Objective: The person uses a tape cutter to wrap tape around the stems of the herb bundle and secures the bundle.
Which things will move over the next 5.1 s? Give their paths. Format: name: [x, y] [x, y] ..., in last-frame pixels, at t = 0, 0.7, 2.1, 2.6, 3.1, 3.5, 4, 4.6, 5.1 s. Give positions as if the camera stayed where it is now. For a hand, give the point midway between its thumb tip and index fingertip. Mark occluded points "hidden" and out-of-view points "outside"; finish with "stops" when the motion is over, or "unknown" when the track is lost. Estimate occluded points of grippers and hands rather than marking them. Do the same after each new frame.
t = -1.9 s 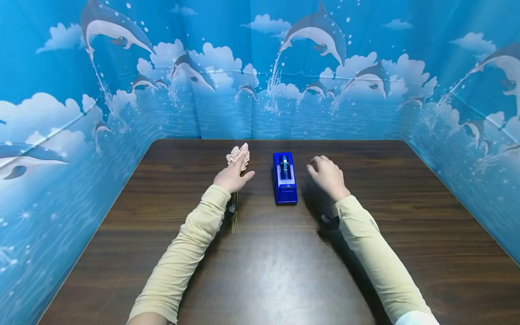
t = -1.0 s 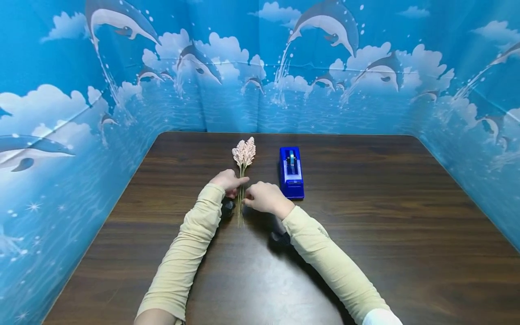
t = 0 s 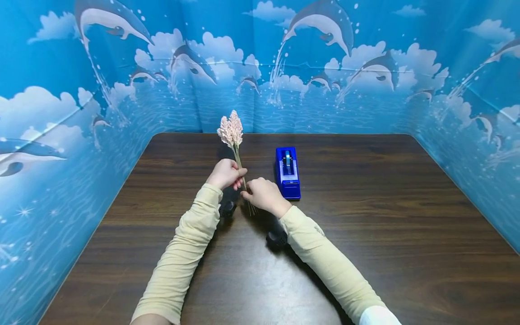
pale pink herb bundle with green stems: [236, 149] [218, 138] [220, 188] [229, 197] [231, 193] [227, 183] [227, 181] [230, 185] [231, 186]
left hand: [237, 172] [248, 158] [271, 188] [278, 190] [278, 184] [274, 182] [274, 179] [278, 178] [279, 177]
right hand: [241, 195] [254, 166] [285, 193] [293, 192] [292, 187] [291, 177] [285, 166] [286, 163] [283, 168]

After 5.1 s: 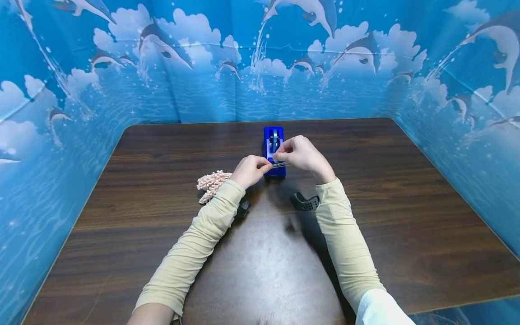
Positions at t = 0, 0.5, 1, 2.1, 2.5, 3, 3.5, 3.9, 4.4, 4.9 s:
pale pink herb bundle with green stems: [218, 181] [221, 183] [212, 187] [210, 187] [206, 187] [210, 185] [214, 182] [217, 180] [218, 184] [217, 180]
left hand: [267, 167] [271, 170] [264, 182] [264, 181] [262, 185] [262, 185] [263, 185] [263, 183] [265, 185] [264, 180]
right hand: [271, 158] [275, 172] [272, 175] [272, 175] [275, 183] [276, 184] [279, 182] stops

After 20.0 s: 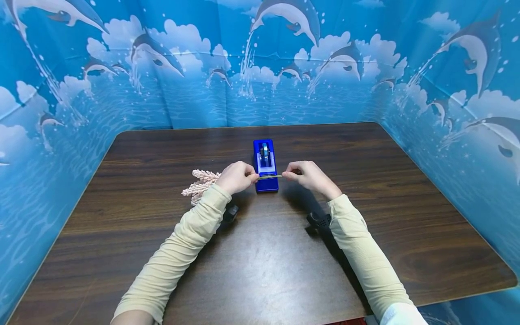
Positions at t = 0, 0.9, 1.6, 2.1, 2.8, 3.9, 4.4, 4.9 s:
pale pink herb bundle with green stems: [206, 184] [209, 181] [210, 179] [210, 178] [209, 183] [207, 185] [210, 179] [209, 173]

